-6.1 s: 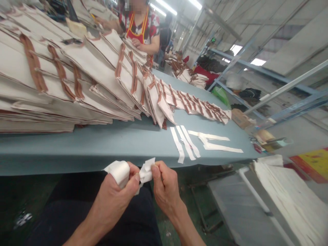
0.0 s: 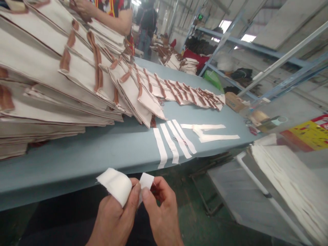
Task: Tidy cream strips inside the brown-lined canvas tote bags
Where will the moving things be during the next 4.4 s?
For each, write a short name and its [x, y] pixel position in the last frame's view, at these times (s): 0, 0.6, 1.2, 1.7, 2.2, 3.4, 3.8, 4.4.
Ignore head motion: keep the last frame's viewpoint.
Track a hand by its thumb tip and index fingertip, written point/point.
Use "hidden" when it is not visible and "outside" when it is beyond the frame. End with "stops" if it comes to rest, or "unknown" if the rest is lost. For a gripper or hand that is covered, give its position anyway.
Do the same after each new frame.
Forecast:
bundle of cream strips: [116, 184] [125, 171] [127, 170] [129, 169] [129, 169] hidden [136, 161] [140, 151]
cream fabric strip: [146, 183] [145, 160] [148, 147] [149, 148] [149, 146] hidden [155, 154] [157, 150]
left hand: [138, 187]/[140, 198] [146, 173]/[142, 186] [149, 166]/[150, 177] [150, 166]/[150, 183] [150, 165]/[148, 183] unknown
right hand: [142, 189]/[140, 191] [154, 139]/[155, 146] [153, 128]/[152, 130] [152, 127]/[152, 129] [152, 126]/[152, 128] [166, 180]/[146, 153] [153, 149]/[144, 159] [152, 156]/[152, 170]

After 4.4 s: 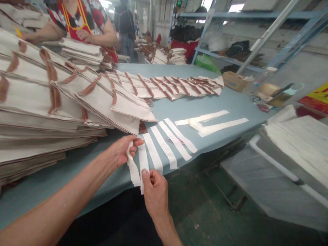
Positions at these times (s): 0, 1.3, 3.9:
bundle of cream strips: [132, 164] [130, 160] outside
cream fabric strip: [143, 163] [142, 155] [143, 157]
left hand: [139, 133]/[141, 137] [133, 129]/[139, 137] outside
right hand: [143, 170]/[145, 186] [143, 175]/[136, 168] outside

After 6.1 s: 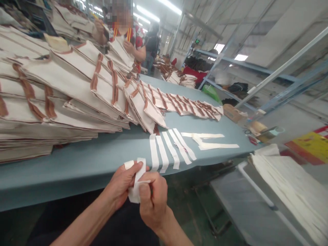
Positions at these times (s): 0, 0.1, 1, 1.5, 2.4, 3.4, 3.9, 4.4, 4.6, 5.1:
bundle of cream strips: [129, 165] [128, 161] [138, 132] [137, 132] [108, 156] [65, 224] [69, 245] [77, 199] [78, 201] [104, 210]
cream fabric strip: [138, 178] [138, 173] [145, 150] [145, 150] [147, 155] stops
cream fabric strip: hidden hidden hidden hidden hidden hidden [73, 217] [91, 210] [98, 203] [118, 176]
left hand: [149, 162]/[142, 168] [148, 158]/[143, 165] [146, 138]/[142, 139] [145, 138]/[139, 137] [122, 133]/[126, 143] [82, 183]/[91, 170] [90, 184]/[95, 173] [100, 195]/[107, 201] [99, 196]/[100, 218] [108, 212]/[118, 228]
right hand: [144, 183]/[138, 187] [140, 189]/[133, 192] [149, 168]/[144, 172] [144, 167]/[142, 170] [160, 156]/[151, 157] [73, 237]/outside [82, 225]/[72, 229] [98, 210]/[90, 225] [105, 199]/[100, 209] [123, 157]/[124, 162]

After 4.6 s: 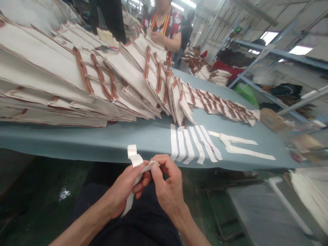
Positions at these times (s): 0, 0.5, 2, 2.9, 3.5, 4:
bundle of cream strips: [135, 161] [145, 174] [154, 168] [153, 134] [158, 111] [157, 127]
cream fabric strip: [149, 166] [161, 151] [190, 117] [174, 127] [178, 126] [171, 133]
left hand: [152, 161]/[147, 178] [151, 176]/[153, 191] [163, 161]/[170, 166] [171, 117]/[169, 122] [168, 114]/[165, 118] [168, 128]/[164, 132]
right hand: [154, 165]/[150, 171] [169, 136]/[166, 141] [212, 93]/[203, 104] [171, 139]/[165, 142] [166, 143]/[161, 147] [163, 150]/[163, 151]

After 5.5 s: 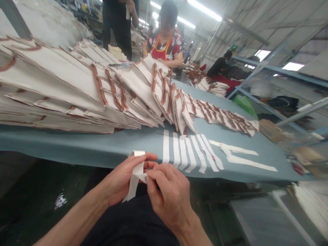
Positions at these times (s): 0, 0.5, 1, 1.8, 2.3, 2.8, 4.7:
bundle of cream strips: [135, 174] [142, 181] [141, 174] [140, 164] [145, 150] [148, 144] [149, 136]
cream fabric strip: [142, 175] [156, 161] [176, 147] [169, 136] [162, 145] [158, 142] [157, 147]
left hand: [148, 155]/[154, 159] [156, 171]/[161, 187] unknown
right hand: [150, 173]/[146, 182] [170, 141]/[166, 147] [191, 107]/[189, 121] [180, 130]/[176, 135] [169, 154]/[164, 161] [157, 158]/[155, 161] [162, 173]/[161, 170]

